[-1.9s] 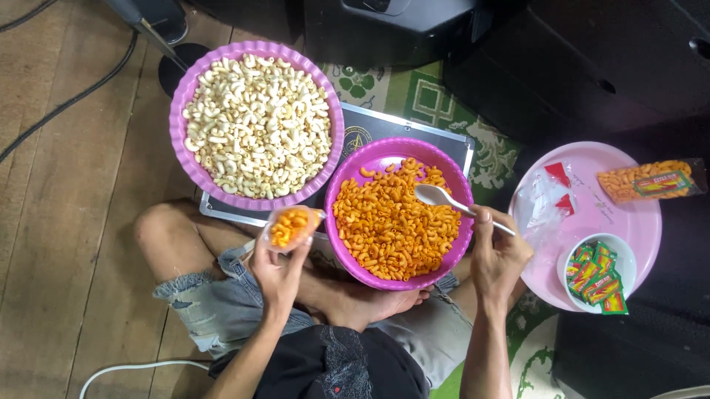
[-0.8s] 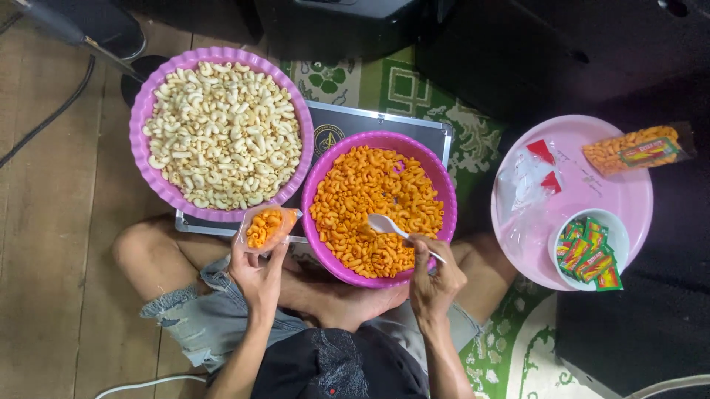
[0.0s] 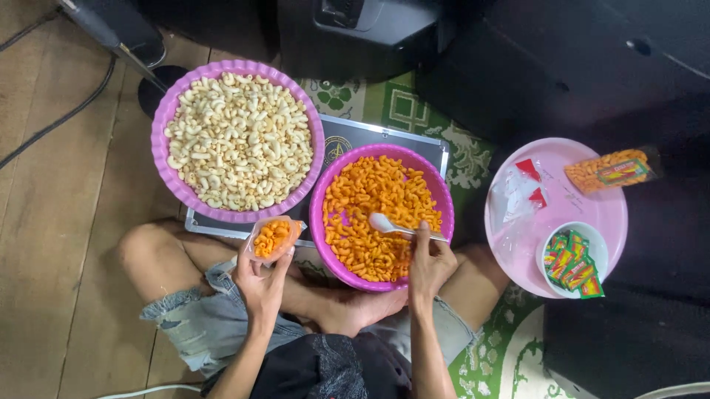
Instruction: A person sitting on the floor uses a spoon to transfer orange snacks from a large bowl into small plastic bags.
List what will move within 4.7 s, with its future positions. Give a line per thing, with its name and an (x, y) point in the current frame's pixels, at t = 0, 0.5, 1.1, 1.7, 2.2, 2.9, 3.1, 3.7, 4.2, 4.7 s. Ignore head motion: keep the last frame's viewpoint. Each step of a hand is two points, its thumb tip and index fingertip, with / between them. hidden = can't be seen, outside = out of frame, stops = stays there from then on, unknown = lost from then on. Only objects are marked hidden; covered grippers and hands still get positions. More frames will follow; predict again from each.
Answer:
white plastic spoon: (402, 229) (410, 237) (375, 218) (386, 211) (359, 220) (366, 222) (367, 224) (393, 280) (370, 370) (387, 246)
small clear unlabelled bag of orange snacks: (274, 238) (292, 227) (289, 232) (285, 230) (282, 230) (279, 233) (279, 233) (315, 285) (330, 302) (262, 263)
left hand: (293, 254)/(259, 234) (312, 244)/(281, 220) (307, 248)/(278, 223) (300, 248)/(273, 222) (299, 246)/(270, 220) (297, 251)/(269, 225) (298, 251)/(268, 226) (328, 310)/(310, 273) (343, 326)/(331, 291) (278, 280)/(253, 258)
right hand: (424, 226)/(411, 239) (429, 239)/(423, 242) (375, 218)/(374, 219) (402, 209)/(394, 208) (363, 228)/(357, 223) (385, 216)/(377, 221) (387, 218)/(382, 221) (424, 276)/(415, 271) (398, 383)/(386, 383) (404, 252)/(399, 244)

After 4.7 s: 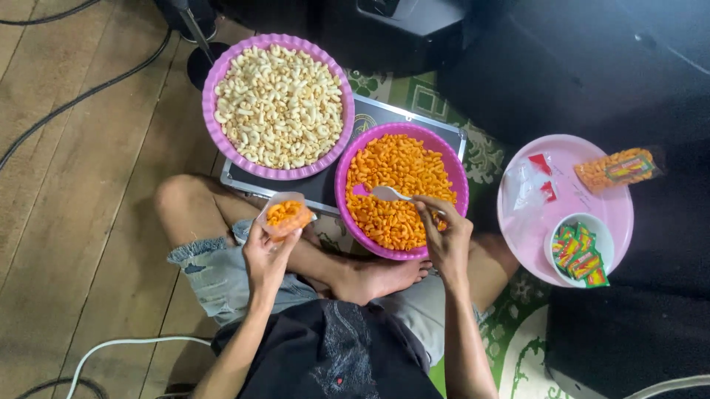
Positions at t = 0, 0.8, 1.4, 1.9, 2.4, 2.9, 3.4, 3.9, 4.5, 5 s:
white plastic spoon: (404, 198) (372, 187) (407, 184) (370, 190) (361, 188) (358, 192) (376, 187) (376, 209) (415, 213) (437, 236)
small clear unlabelled bag of orange snacks: (285, 216) (294, 191) (331, 200) (337, 200) (338, 203) (338, 203) (327, 198) (281, 188) (292, 193) (299, 191)
left hand: (298, 233)/(277, 213) (307, 209)/(285, 186) (330, 213)/(321, 184) (341, 219)/(330, 186) (340, 224)/(330, 187) (345, 224)/(336, 187) (334, 219)/(322, 186) (298, 201)/(271, 187) (307, 208)/(281, 191) (312, 208)/(295, 191)
right hand: (419, 204)/(415, 197) (391, 186)/(386, 187) (432, 184)/(429, 179) (397, 225)/(391, 210) (388, 225)/(377, 206) (386, 229)/(376, 210) (401, 213)/(395, 198) (389, 209)/(383, 211) (433, 214)/(426, 220) (448, 244)/(450, 238)

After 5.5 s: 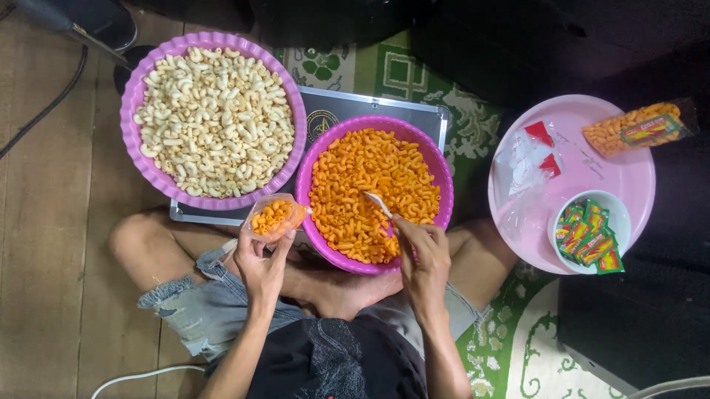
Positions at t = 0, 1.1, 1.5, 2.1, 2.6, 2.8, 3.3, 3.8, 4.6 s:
white plastic spoon: (386, 211) (383, 226) (358, 259) (348, 248) (339, 230) (342, 216) (342, 247) (350, 232) (408, 244)
small clear unlabelled bag of orange snacks: (274, 217) (265, 223) (270, 223) (259, 218) (243, 224) (250, 224) (268, 217) (271, 220) (292, 220)
left hand: (295, 233)/(261, 213) (284, 239)/(263, 230) (290, 240)/(267, 229) (281, 232)/(255, 220) (269, 236)/(235, 221) (270, 237)/(242, 223) (286, 233)/(256, 214) (290, 234)/(259, 215) (319, 238)/(286, 213)
right hand: (398, 232)/(392, 218) (398, 243)/(395, 232) (375, 275)/(373, 261) (357, 249)/(356, 248) (348, 234)/(347, 233) (348, 219)/(348, 219) (351, 252)/(350, 251) (361, 229)/(358, 233) (415, 240)/(415, 243)

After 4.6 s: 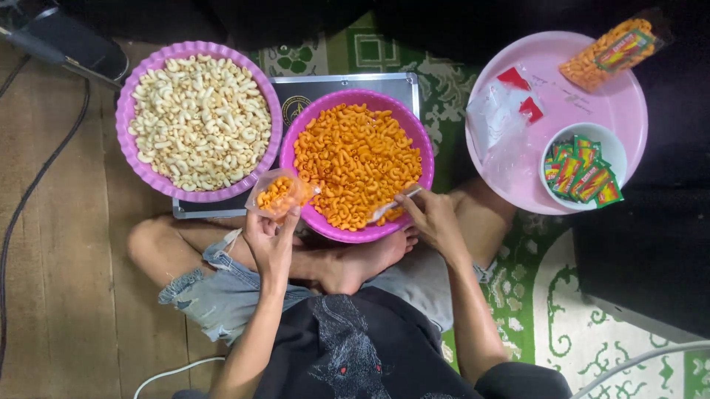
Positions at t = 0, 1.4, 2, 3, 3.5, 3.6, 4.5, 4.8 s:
white plastic spoon: (393, 204) (350, 184) (341, 153) (406, 182) (408, 182) (408, 181) (334, 206) (330, 209)
small clear unlabelled bag of orange snacks: (276, 194) (266, 188) (263, 192) (268, 193) (279, 194) (284, 196) (319, 211) (319, 211)
left hand: (303, 207)/(271, 188) (289, 201)/(257, 185) (284, 204)/(253, 188) (288, 207)/(257, 190) (299, 208)/(269, 186) (306, 210)/(277, 185) (331, 231)/(312, 194) (330, 230)/(311, 193)
right hand: (398, 199)/(400, 203) (369, 201)/(356, 189) (354, 163)/(343, 156) (426, 181)/(420, 182) (432, 180)/(426, 185) (434, 179)/(426, 184) (359, 232)/(357, 217) (353, 235)/(351, 220)

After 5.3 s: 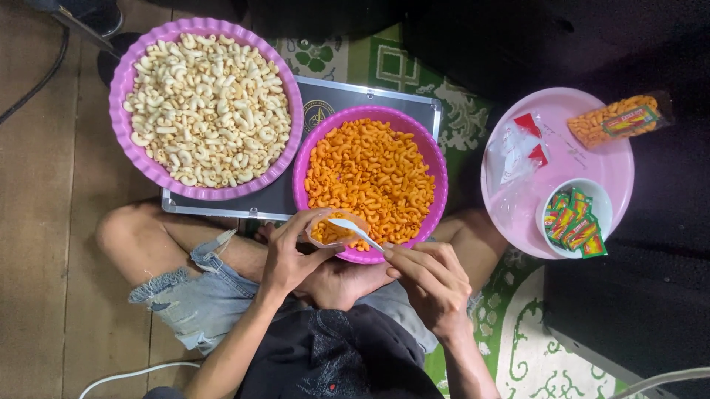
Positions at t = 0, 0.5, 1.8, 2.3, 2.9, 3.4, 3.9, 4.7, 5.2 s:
white plastic spoon: (363, 235) (430, 220) (423, 216) (431, 225) (375, 248) (364, 256) (322, 253) (363, 207) (369, 206)
small clear unlabelled bag of orange snacks: (334, 229) (324, 216) (308, 218) (340, 235) (334, 239) (322, 241) (305, 240) (255, 223) (265, 224)
left hand: (343, 250)/(329, 211) (336, 235)/(317, 200) (332, 234)/(304, 208) (346, 249)/(331, 219) (341, 257)/(326, 223) (332, 258)/(312, 223) (313, 258)/(292, 224) (271, 233)/(242, 215) (285, 236)/(254, 214)
right hand: (386, 269)/(386, 253) (457, 244)/(459, 240) (452, 223)/(440, 223) (467, 232)/(453, 231) (392, 285)/(399, 272) (392, 306)/(387, 285) (353, 296)/(340, 269) (378, 215)/(374, 213) (394, 206)/(387, 208)

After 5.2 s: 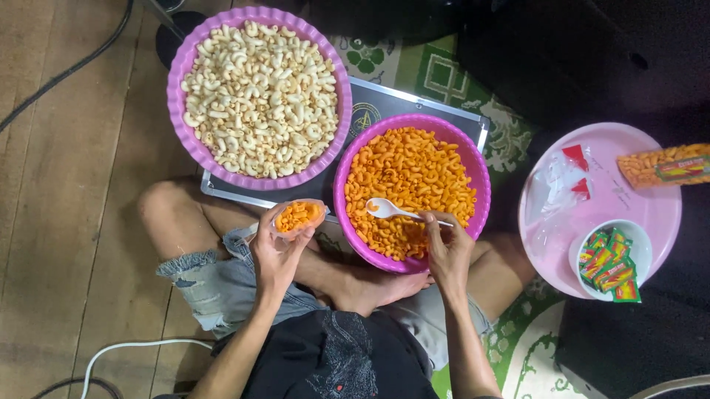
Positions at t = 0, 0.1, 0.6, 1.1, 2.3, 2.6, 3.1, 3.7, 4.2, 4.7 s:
white plastic spoon: (404, 213) (407, 214) (407, 244) (365, 252) (417, 201) stops
small clear unlabelled bag of orange snacks: (297, 217) (301, 218) (331, 237) (341, 237) (315, 230) (312, 227) (308, 214) (313, 205) stops
left hand: (317, 232)/(288, 206) (318, 233)/(290, 206) (349, 253)/(334, 220) (349, 258)/(336, 218) (329, 242)/(315, 216) (326, 238)/(314, 214) (316, 223)/(303, 195) (298, 211)/(298, 204) (293, 218)/(291, 210) (289, 214)/(291, 209)
right hand: (430, 216)/(422, 216) (434, 216)/(426, 216) (443, 252)/(433, 251) (391, 288)/(392, 270) (425, 209)/(461, 196) (338, 241)/(325, 218) (335, 221)/(332, 221) (342, 211)/(339, 212) (342, 214)/(335, 204) (344, 213)/(335, 205)

